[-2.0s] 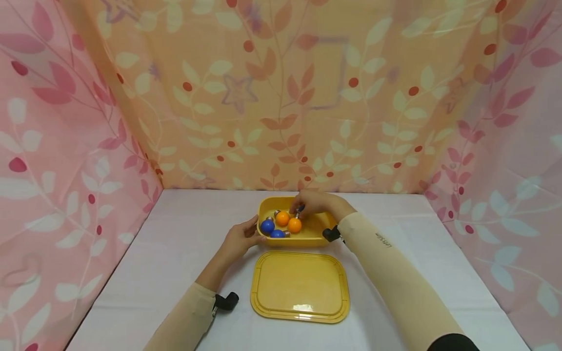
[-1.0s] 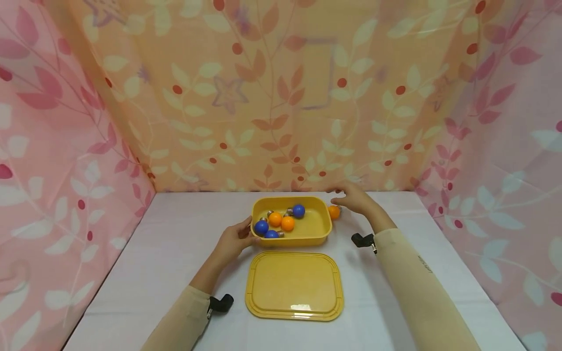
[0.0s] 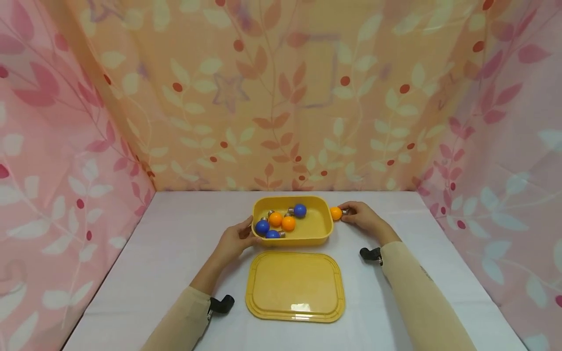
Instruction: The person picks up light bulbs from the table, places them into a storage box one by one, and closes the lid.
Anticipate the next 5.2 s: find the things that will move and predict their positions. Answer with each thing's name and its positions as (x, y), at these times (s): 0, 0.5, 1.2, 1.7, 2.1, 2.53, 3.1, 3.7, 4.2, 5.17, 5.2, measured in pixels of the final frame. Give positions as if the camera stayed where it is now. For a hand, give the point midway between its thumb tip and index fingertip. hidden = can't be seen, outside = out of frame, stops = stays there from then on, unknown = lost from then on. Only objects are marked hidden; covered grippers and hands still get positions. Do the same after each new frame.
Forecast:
orange light bulb: (337, 214) (339, 207) (340, 195) (329, 203) (318, 214) (310, 221) (299, 229) (301, 234) stops
right hand: (338, 214) (344, 208) (346, 196) (333, 201) (322, 211) (311, 216) (301, 225) (302, 226) (310, 222) (328, 228) (329, 228)

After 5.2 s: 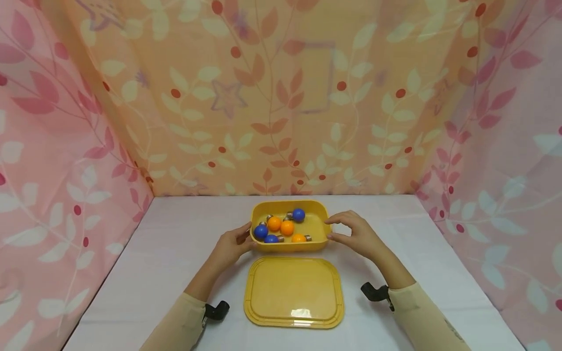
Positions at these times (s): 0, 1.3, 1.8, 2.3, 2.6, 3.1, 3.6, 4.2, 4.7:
yellow plastic lid: (294, 292) (294, 292) (294, 292) (295, 292) (295, 291) (298, 281) (300, 277) (297, 271) (298, 271)
left hand: (253, 233) (244, 268) (248, 286) (251, 289) (249, 287) (248, 275) (249, 269) (247, 262) (248, 261)
right hand: (326, 232) (340, 271) (339, 285) (337, 289) (336, 285) (340, 275) (342, 272) stops

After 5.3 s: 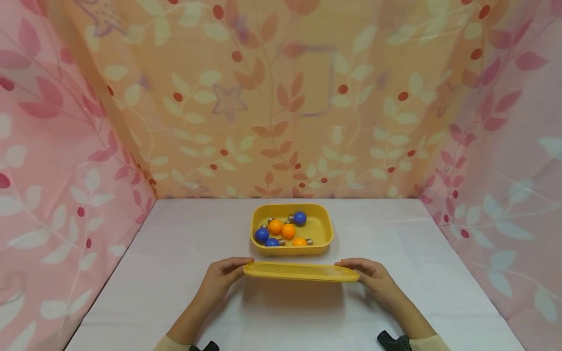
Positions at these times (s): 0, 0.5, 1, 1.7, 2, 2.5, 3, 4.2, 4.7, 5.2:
yellow plastic lid: (301, 272) (300, 262) (298, 243) (295, 224) (291, 219) (292, 214) (296, 212) (290, 221) stops
left hand: (248, 266) (246, 266) (243, 256) (243, 234) (240, 228) (244, 222) (251, 226) (249, 232) (250, 234) (251, 236)
right hand: (345, 269) (345, 266) (348, 255) (345, 228) (340, 222) (339, 214) (341, 214) (329, 227) stops

